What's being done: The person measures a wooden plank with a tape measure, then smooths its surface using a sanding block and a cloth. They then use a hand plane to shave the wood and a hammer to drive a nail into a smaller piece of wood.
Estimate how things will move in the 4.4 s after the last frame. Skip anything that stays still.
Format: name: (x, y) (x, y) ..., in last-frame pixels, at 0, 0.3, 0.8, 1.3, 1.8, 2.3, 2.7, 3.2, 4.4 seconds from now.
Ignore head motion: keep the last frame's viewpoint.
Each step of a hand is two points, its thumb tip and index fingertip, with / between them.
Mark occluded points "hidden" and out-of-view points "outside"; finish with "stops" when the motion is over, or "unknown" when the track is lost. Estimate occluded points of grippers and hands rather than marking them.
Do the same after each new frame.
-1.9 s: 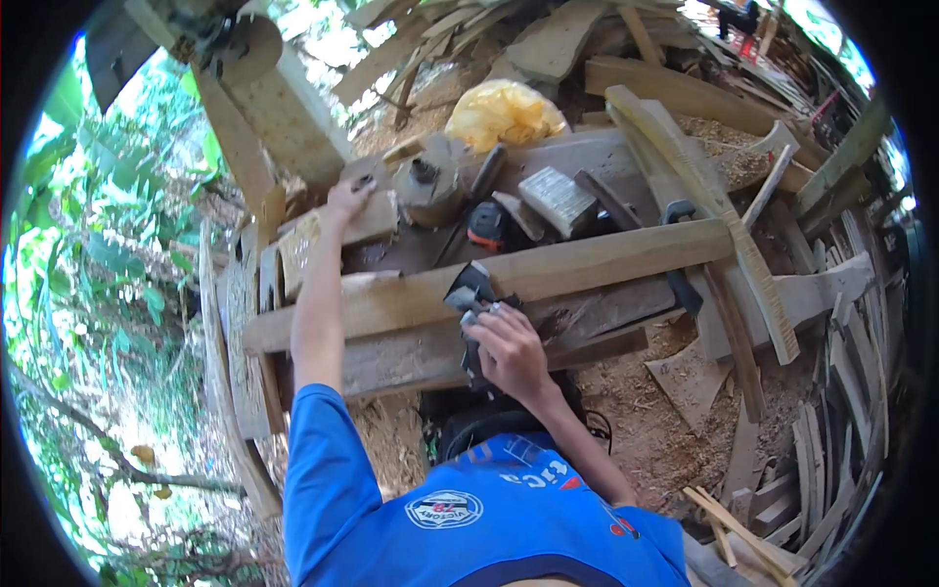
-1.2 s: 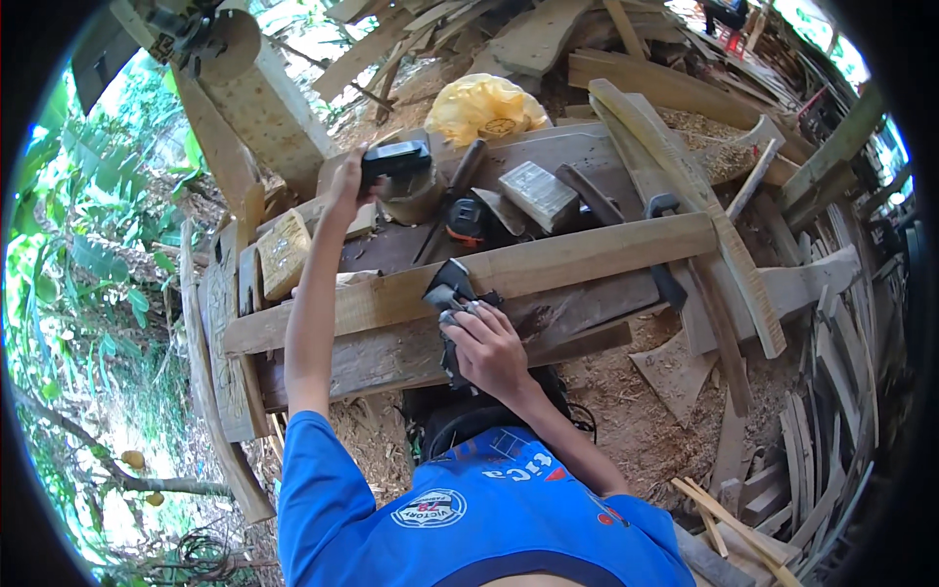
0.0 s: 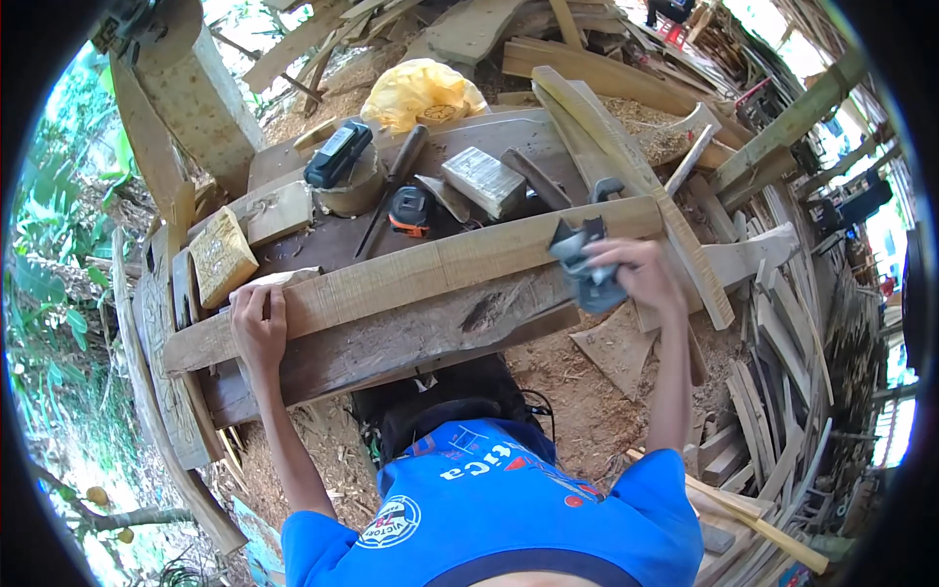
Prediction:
dark grey cloth: (584, 264) (613, 203) (381, 384) (186, 312) (182, 323) (293, 345) (302, 344) (523, 330) (756, 343)
long light wooden plank: (418, 273) (418, 273) (418, 273) (418, 273) (435, 285) (419, 321) (439, 327) (415, 316) (456, 337)
left hand: (274, 291)/(272, 289) (278, 286)/(275, 282) (374, 401)/(353, 372) (184, 331)/(176, 318) (178, 341)/(175, 330) (292, 361)/(271, 353) (310, 365)/(304, 322) (519, 361)/(507, 318) (741, 368)/(751, 314)
right hand: (631, 252)/(606, 230) (618, 244)/(598, 218) (406, 349)/(371, 336) (633, 264)/(621, 255) (708, 259)/(675, 200) (726, 339)/(707, 255) (718, 341)/(693, 261) (725, 336)/(678, 285) (728, 354)/(720, 288)

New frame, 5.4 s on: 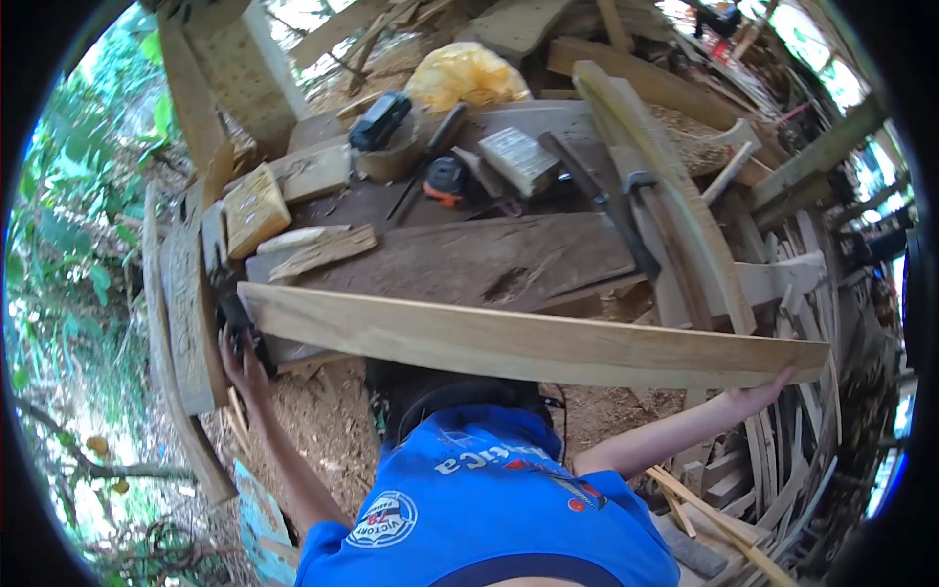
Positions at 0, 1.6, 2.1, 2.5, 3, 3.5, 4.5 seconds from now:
dark grey cloth: (238, 323) (306, 291) (553, 278) (541, 272) (483, 338) (468, 279) (345, 272)
long light wooden plank: (528, 346) (685, 194) (597, 207) stops
flat splintered wood scrap: (323, 252) (323, 252) (323, 252) (330, 242) (291, 228) (286, 228) (273, 247)
left hand: (243, 334)/(234, 321) (300, 310)/(293, 285) (404, 344)/(401, 263) (333, 254)/(312, 225) (288, 240)/(273, 227) (269, 239)/(259, 232) (254, 326)/(261, 328)
right hand: (793, 370)/(790, 344) (746, 336)/(742, 318) (557, 267)/(559, 246) (542, 276)/(543, 260) (498, 333)/(493, 318) (442, 321)/(429, 299) (373, 269)/(352, 271)

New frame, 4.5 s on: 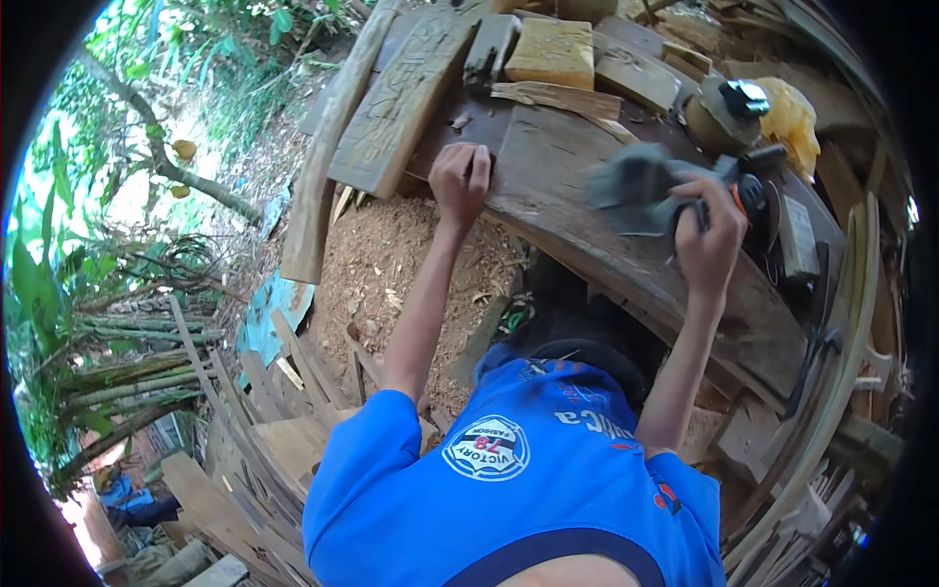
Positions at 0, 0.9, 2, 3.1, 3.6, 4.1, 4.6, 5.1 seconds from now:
dark grey cloth: (643, 191) (563, 105) (594, 324) (714, 385) (483, 272) (451, 183) (462, 130) (488, 77)
flat splintered wood scrap: (562, 98) hidden (542, 138) hidden hidden hidden hidden hidden
left hand: (483, 147)/(485, 154) (481, 150)/(481, 163) (525, 140)/(524, 125) (447, 334)/(446, 331) (457, 303)/(456, 292) (420, 147)/(420, 152) (459, 166)/(457, 138) (461, 105)/(477, 76)
right hand: (668, 214)/(652, 198) (600, 133)/(575, 101) (609, 370)/(608, 345) (699, 378)/(726, 380) (498, 291)/(494, 276) (524, 240)/(542, 183) (598, 221)/(613, 183) (596, 220)/(616, 184)

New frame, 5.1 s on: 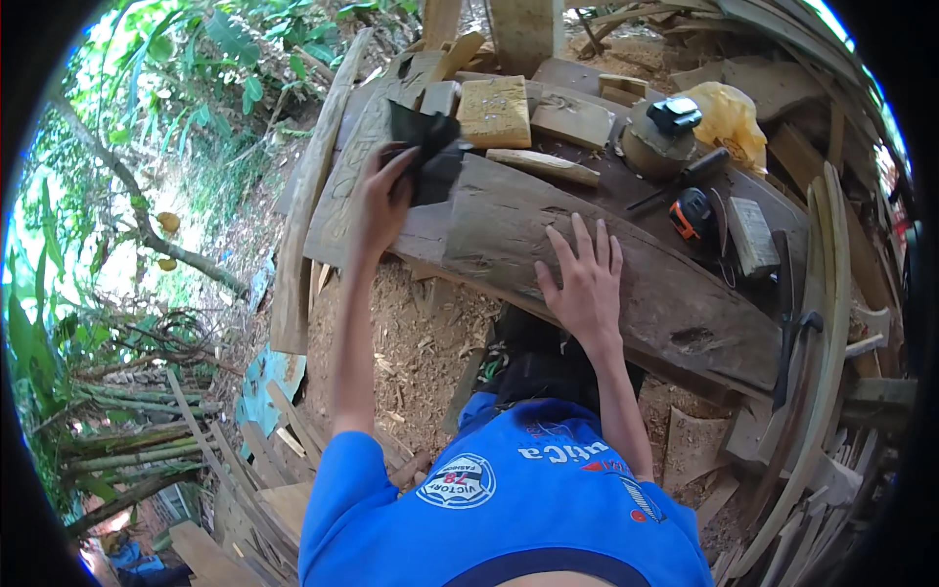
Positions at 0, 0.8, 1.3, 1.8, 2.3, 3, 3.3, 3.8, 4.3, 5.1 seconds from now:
dark grey cloth: (427, 151) (415, 267) (445, 281) (567, 126) (610, 181) (606, 156) (565, 194) (639, 173) (605, 192) (407, 218)
wide dark wooden board: (619, 269) (619, 269) (620, 294) (625, 312) (635, 318) (629, 315) (627, 317) (622, 317) stops
short pale wooden stick: (543, 164) (543, 164) (529, 199) (532, 224) (538, 224) (500, 199) (525, 226) (526, 265) stops
left hand: (407, 181)/(417, 152) (414, 283)/(422, 277) (434, 285)/(445, 283) (538, 141)/(549, 121) (591, 179)/(589, 173) (599, 157)/(598, 143) (557, 169)/(579, 159) (616, 140)/(641, 130) (564, 188)/(594, 178) (383, 209)/(401, 209)
right hand: (544, 266)/(557, 229) (573, 184)/(578, 163) (557, 209)/(558, 200) (551, 246)/(547, 236) (552, 244)/(548, 232) (541, 243)/(535, 225) (535, 264)/(532, 249) (546, 323)/(543, 312) (553, 317)/(546, 310) (560, 318)/(552, 314)

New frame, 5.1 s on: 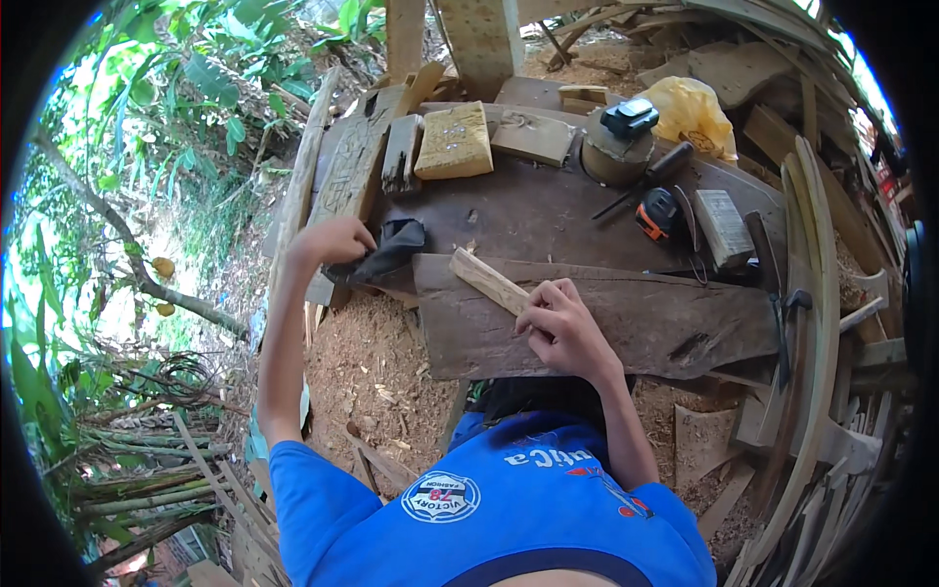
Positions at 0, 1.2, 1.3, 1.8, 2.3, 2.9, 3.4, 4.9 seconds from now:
dark grey cloth: (381, 254) (430, 205) (514, 198) (485, 216) (360, 267) (554, 169) (359, 300) (563, 155)
left hand: (358, 247)/(375, 245) (438, 162)/(444, 148) (526, 164)/(535, 146) (457, 255)/(482, 245) (372, 232)/(384, 222) (528, 198)/(550, 184) (346, 294)/(363, 293) (561, 174)/(548, 172)

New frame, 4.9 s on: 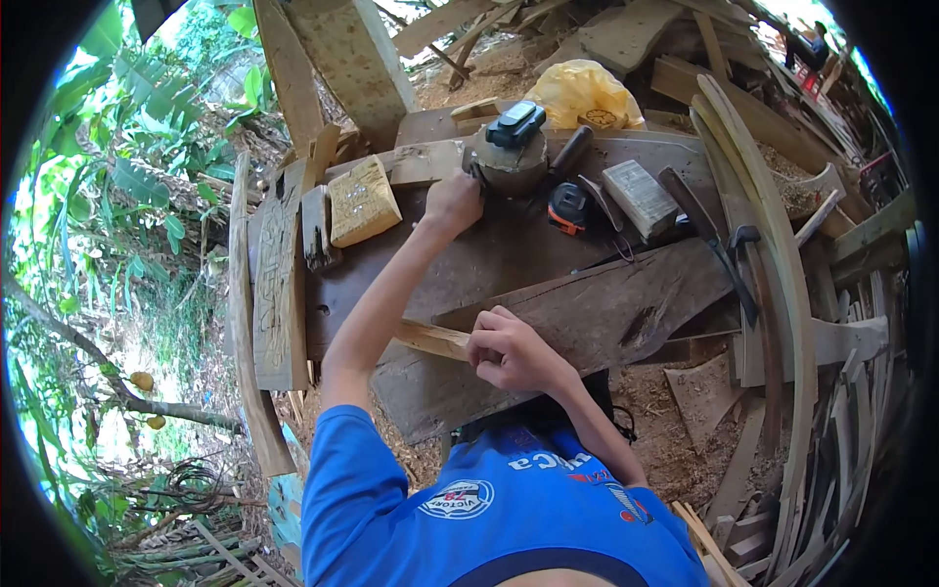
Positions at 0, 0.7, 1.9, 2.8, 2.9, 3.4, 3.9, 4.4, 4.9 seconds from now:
dark grey cloth: (477, 179) (441, 224) (412, 283) (322, 250) (319, 242) (310, 320) (457, 465) (444, 210) (439, 220)
wide dark wooden board: (558, 333) (567, 329) (531, 347) (523, 348) (515, 351) (542, 348) (539, 314) (492, 313) (492, 313)
short pale wooden stick: (440, 342) (445, 336) (443, 337) (450, 333) (448, 335) (448, 342) (451, 315) (461, 297) (457, 257)
left hand: (479, 198)/(467, 199) (435, 213)/(432, 209) (377, 313)/(411, 310) (314, 276)/(310, 255) (296, 266)/(291, 249) (316, 338)/(315, 334) (451, 464)/(457, 457) (437, 271)/(380, 211) (320, 285)/(267, 268)
right hand: (485, 365)/(482, 359) (484, 362)/(480, 356) (497, 361)/(491, 357) (498, 358)/(492, 355) (499, 360)/(492, 355) (498, 377)/(485, 367) (478, 355)/(469, 342) (479, 329)/(466, 311) (495, 272)/(478, 262)

